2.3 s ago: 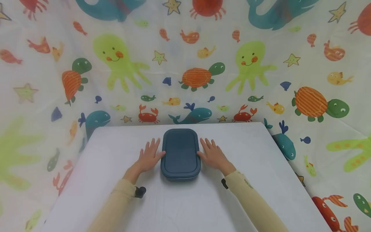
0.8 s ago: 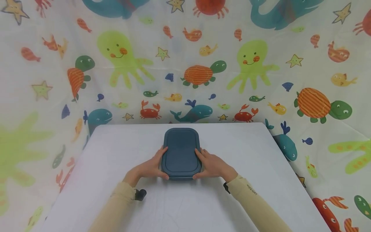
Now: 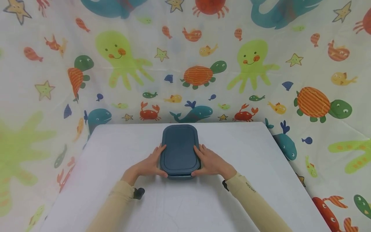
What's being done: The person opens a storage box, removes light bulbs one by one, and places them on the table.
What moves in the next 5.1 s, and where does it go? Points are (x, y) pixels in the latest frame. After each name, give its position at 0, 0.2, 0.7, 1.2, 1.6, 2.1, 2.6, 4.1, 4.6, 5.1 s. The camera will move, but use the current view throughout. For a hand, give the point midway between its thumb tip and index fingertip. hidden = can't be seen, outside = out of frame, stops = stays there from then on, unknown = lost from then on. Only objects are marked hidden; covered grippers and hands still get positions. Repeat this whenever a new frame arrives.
dark blue box lid: (180, 150) (178, 149) (171, 148) (164, 148) (159, 150) (151, 155) (143, 156) (133, 166) stops
left hand: (164, 160) (162, 160) (154, 160) unknown
right hand: (190, 161) (188, 160) (181, 160) (174, 160) (169, 163) (161, 168) (153, 169) (142, 180) stops

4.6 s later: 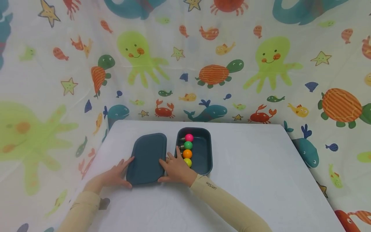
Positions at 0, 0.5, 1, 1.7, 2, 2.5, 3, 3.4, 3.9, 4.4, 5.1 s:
left hand: (128, 173) (129, 174) (129, 174) (130, 172) (135, 167) (148, 162) (161, 162) (167, 162) unknown
right hand: (155, 171) (155, 171) (155, 171) (156, 171) (157, 170) (157, 169) (162, 164) (172, 160) (181, 156) (187, 160) (187, 167)

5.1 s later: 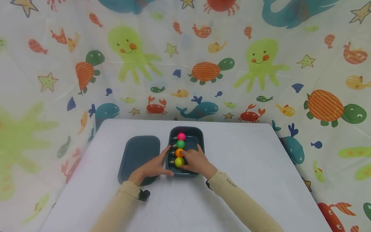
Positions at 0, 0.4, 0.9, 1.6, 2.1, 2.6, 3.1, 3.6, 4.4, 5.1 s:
yellow light bulb: (179, 162) (179, 162) (179, 162) (177, 160) (178, 158) (183, 150) (197, 135) (218, 134) (226, 140) (225, 138)
right hand: (177, 161) (178, 162) (178, 164) (176, 163) (176, 160) (181, 151) (196, 137) (218, 135) (226, 141) (225, 139)

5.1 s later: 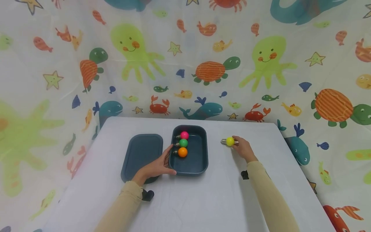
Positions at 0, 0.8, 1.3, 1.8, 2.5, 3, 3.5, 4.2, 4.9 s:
orange light bulb: (183, 152) (183, 152) (183, 152) (183, 152) (183, 152) (186, 150) (197, 144) (213, 137) (227, 144)
right hand: (230, 142) (211, 133) (191, 140) (183, 147) (180, 152) (183, 150) (194, 145) (211, 138) (227, 145)

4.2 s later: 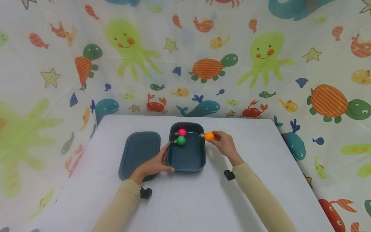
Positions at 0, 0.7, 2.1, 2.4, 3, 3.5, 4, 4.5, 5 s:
orange light bulb: (209, 136) (223, 143) (229, 147) stops
right hand: (208, 137) (224, 144) (220, 133) (207, 131) (192, 133) (186, 133) (181, 133) (179, 137) (178, 142)

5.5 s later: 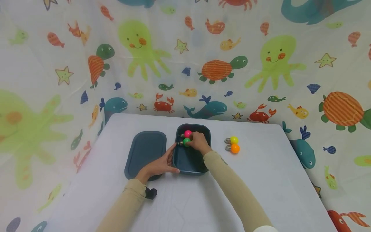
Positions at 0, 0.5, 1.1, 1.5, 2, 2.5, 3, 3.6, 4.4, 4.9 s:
green light bulb: (187, 142) (187, 142) (187, 142) (190, 140) (200, 136) (212, 138) (224, 143) (236, 152) (236, 157) (236, 156)
right hand: (184, 142) (184, 143) (185, 142) (188, 139) (199, 136) (211, 138) (224, 143) (236, 153) (236, 156) (237, 153)

